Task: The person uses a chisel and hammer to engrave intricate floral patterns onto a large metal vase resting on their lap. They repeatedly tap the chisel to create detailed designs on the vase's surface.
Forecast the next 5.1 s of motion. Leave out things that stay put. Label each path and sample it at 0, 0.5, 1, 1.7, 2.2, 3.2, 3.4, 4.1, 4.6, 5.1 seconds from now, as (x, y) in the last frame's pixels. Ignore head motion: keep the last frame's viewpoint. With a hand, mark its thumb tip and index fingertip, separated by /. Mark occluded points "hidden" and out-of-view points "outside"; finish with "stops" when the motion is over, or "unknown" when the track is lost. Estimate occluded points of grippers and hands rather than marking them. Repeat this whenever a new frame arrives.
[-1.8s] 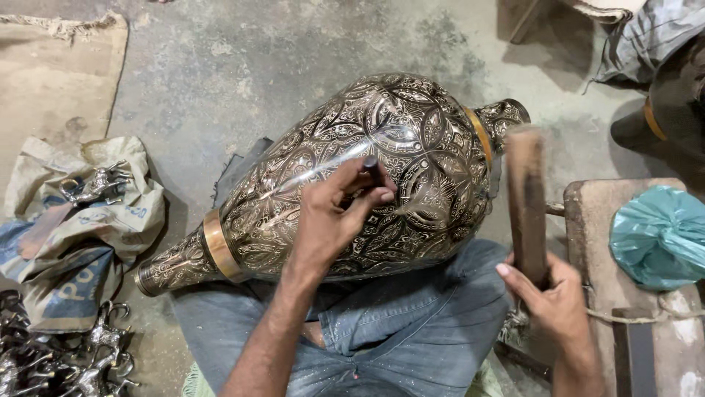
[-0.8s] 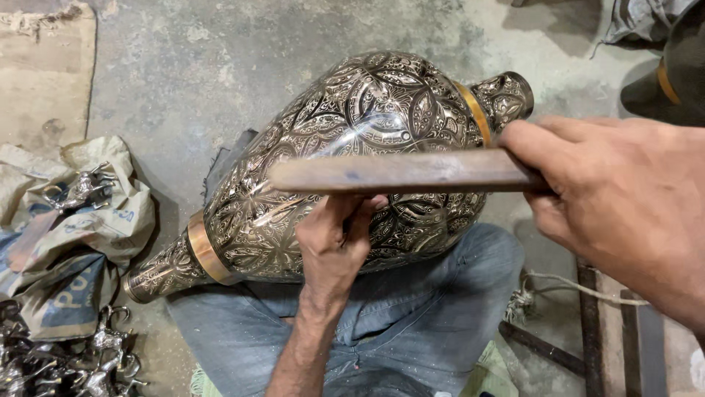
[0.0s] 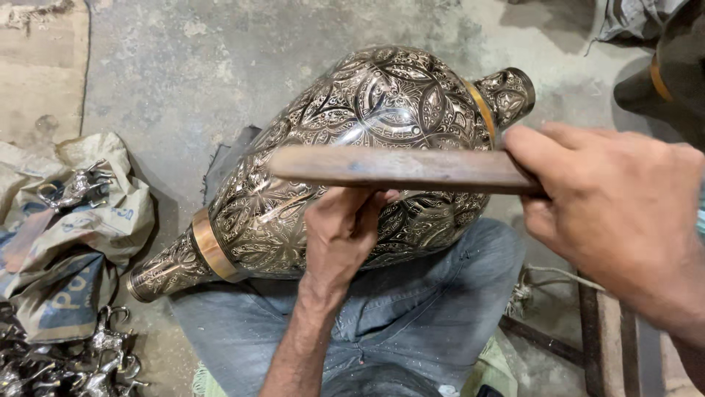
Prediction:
wooden mallet stick: (408, 170) (435, 145) (450, 160) (464, 173) (597, 112) (558, 210) (547, 213) (611, 222) (504, 233) (516, 231)
small metal chisel: hidden (393, 180) (398, 187) (416, 184) (429, 183) (436, 193) (438, 196) (435, 204) (431, 194) (428, 184)
left hand: (376, 190)/(386, 187) (379, 193)/(390, 183) (384, 198)/(398, 178) (396, 195)/(413, 186) (391, 199)/(423, 175) (396, 199)/(434, 182) (402, 199)/(435, 191) (401, 197)/(438, 193) (400, 196)/(436, 196) (401, 190)/(435, 175)
right hand: (536, 193)/(530, 160) (522, 179)/(523, 161) (541, 180)/(541, 165) (552, 211)/(547, 181) (531, 211)/(534, 186) (517, 217)/(529, 215) (516, 221)/(528, 214) (521, 242)/(540, 221) (544, 268)/(554, 243) (527, 284)/(542, 259)

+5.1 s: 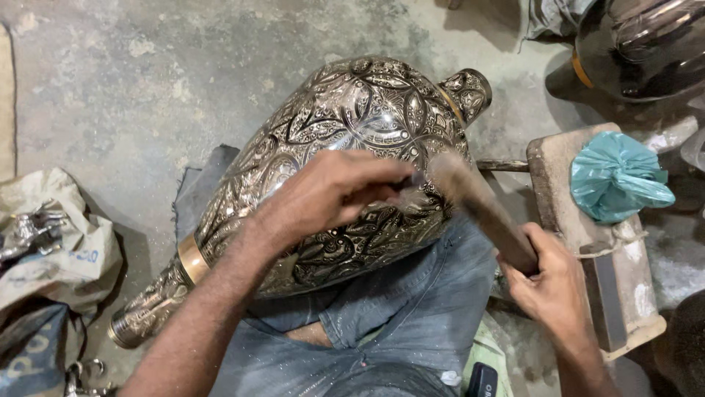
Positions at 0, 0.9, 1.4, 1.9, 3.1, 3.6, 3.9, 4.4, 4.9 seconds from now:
wooden mallet stick: (487, 215) (485, 158) (472, 175) (540, 185) (457, 180) (476, 187) (580, 179) (554, 207) (493, 188)
small metal chisel: (411, 181) (405, 181) (409, 185) (416, 182) hidden hidden (427, 192) (430, 197) (389, 180)
left hand: (387, 190)/(417, 173) (381, 189)/(408, 173) (399, 192)/(417, 173) (400, 197)/(420, 176) (390, 191)/(422, 178) (396, 194)/(425, 183) (393, 199)/(424, 181) (394, 195)/(430, 187) (382, 190)/(397, 173)
right hand: (503, 261)/(512, 237) (511, 224)/(513, 202) (516, 213)/(517, 197) (506, 203)/(520, 200) (505, 211)/(513, 205) (505, 212)/(515, 206) (528, 207)/(535, 198) (566, 226)/(561, 211) (534, 239)/(538, 211)

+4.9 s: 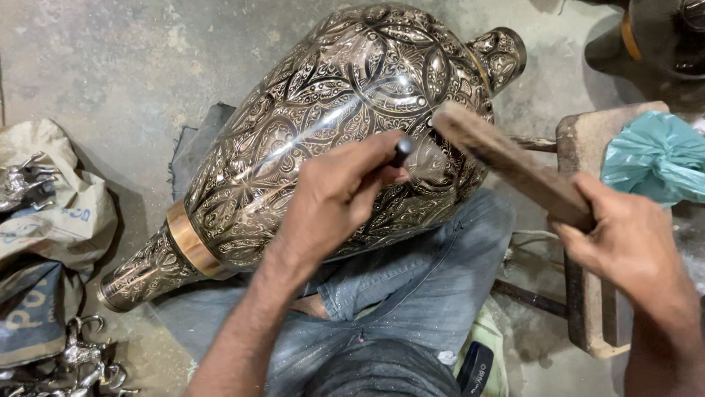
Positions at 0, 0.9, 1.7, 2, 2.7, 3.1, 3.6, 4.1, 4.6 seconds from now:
wooden mallet stick: (515, 168) (495, 142) (569, 223) (495, 190) (482, 173) (421, 175) (419, 169) (438, 178) (464, 184)
small metal chisel: (401, 152) (385, 156) (182, 222) (351, 179) (368, 185) hidden hidden hidden hidden
left hand: (392, 164)/(410, 144) (382, 168)/(395, 149) (212, 230)/(186, 212) (372, 180)/(367, 159) (383, 178)/(373, 163) (370, 184)/(370, 179) (371, 182)/(380, 178) (379, 179)/(382, 177) (376, 177)/(379, 175)
right hand: (555, 226)/(564, 196) (592, 187)/(588, 153) (467, 245)/(482, 245) (472, 257)/(474, 243) (545, 238)/(558, 213) (523, 239)/(537, 216) (527, 243)/(535, 219) (531, 239)/(543, 208) (557, 234)/(561, 209)

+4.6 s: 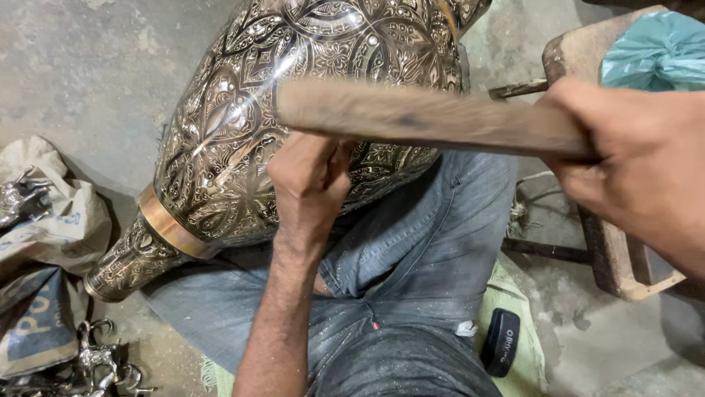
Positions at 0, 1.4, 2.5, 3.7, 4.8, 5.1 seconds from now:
wooden mallet stick: (438, 119) (423, 127) (355, 126) (332, 133) (353, 114) (369, 115)
small metal chisel: hidden hidden (311, 159) hidden hidden (304, 133)
left hand: (347, 131)/(349, 128) (325, 146)/(333, 134) (324, 155)/(308, 138) (309, 136)/(310, 128) (313, 136)/(314, 130) (315, 143)/(311, 129)
right hand: (550, 152)/(548, 122) (530, 142)/(541, 127) (455, 156)/(469, 131) (451, 152)/(453, 130) (464, 145)/(451, 109) (463, 153)/(459, 114)

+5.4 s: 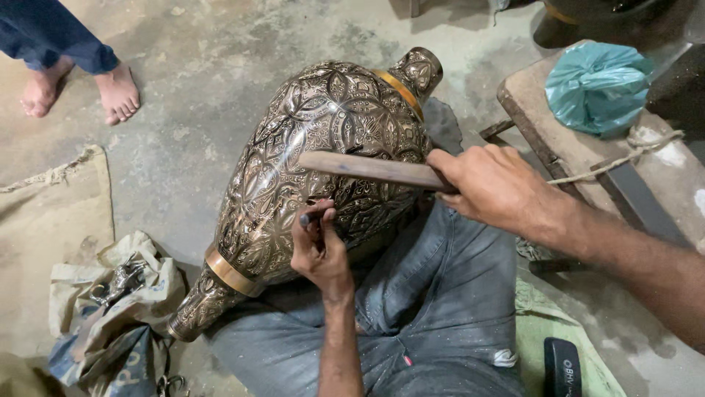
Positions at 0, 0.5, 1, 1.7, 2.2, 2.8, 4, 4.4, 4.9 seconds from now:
wooden mallet stick: (380, 172) (270, 230) (275, 232) (304, 209) (340, 206) (361, 189) (431, 165) (424, 155) (391, 195)
small metal chisel: (310, 221) (314, 233) (319, 245) (316, 238) (316, 236) (295, 221) (348, 191) (349, 191) hidden
left hand: (326, 213)/(316, 203) (321, 222)/(308, 206) (319, 221)/(310, 205) (314, 218)/(312, 216) (319, 218)/(314, 216) (297, 216)/(283, 205) (339, 198)/(346, 178) stops
right hand: (435, 197)/(437, 166) (404, 217)/(397, 196) (406, 205)/(403, 190) (428, 210)/(420, 192) (435, 197)/(424, 175) (450, 192)/(441, 170) (449, 233)/(458, 215) (442, 225)/(453, 217) (441, 227)/(454, 210)

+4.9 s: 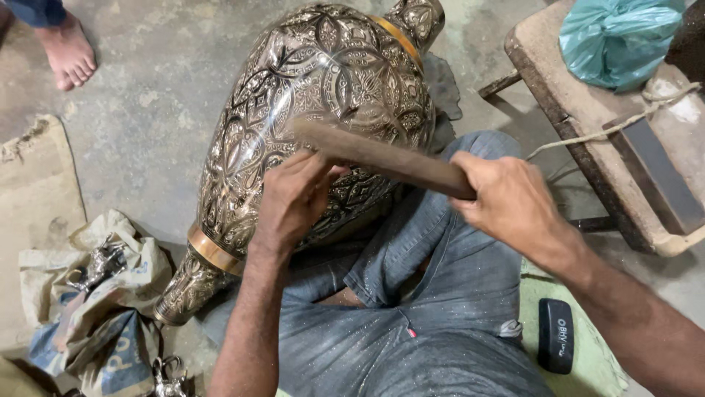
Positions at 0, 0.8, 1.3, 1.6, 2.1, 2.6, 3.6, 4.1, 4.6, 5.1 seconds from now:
wooden mallet stick: (388, 160) (386, 159) (458, 95) (399, 154) (433, 112) (427, 131) (461, 142) (429, 124) (403, 137) (432, 91)
small metal chisel: hidden hidden (346, 154) (342, 160) (345, 156) (301, 143) (347, 144) stops
left hand: (335, 167)/(341, 146) (329, 165)/(345, 148) (328, 167)/(347, 144) (335, 163)/(350, 144) (339, 167)/(346, 147) (310, 154)/(305, 126) (338, 159)/(347, 124) (344, 162)/(347, 128) (342, 158)/(351, 136) (337, 157)/(347, 128)
right hand: (442, 194)/(456, 175) (440, 192)/(451, 178) (444, 183)/(460, 161) (452, 192)/(461, 169) (454, 185)/(463, 165) (457, 177)/(460, 151) (486, 204)/(490, 182) (492, 170)/(495, 146) (472, 164)/(472, 144) (460, 162)/(468, 141)

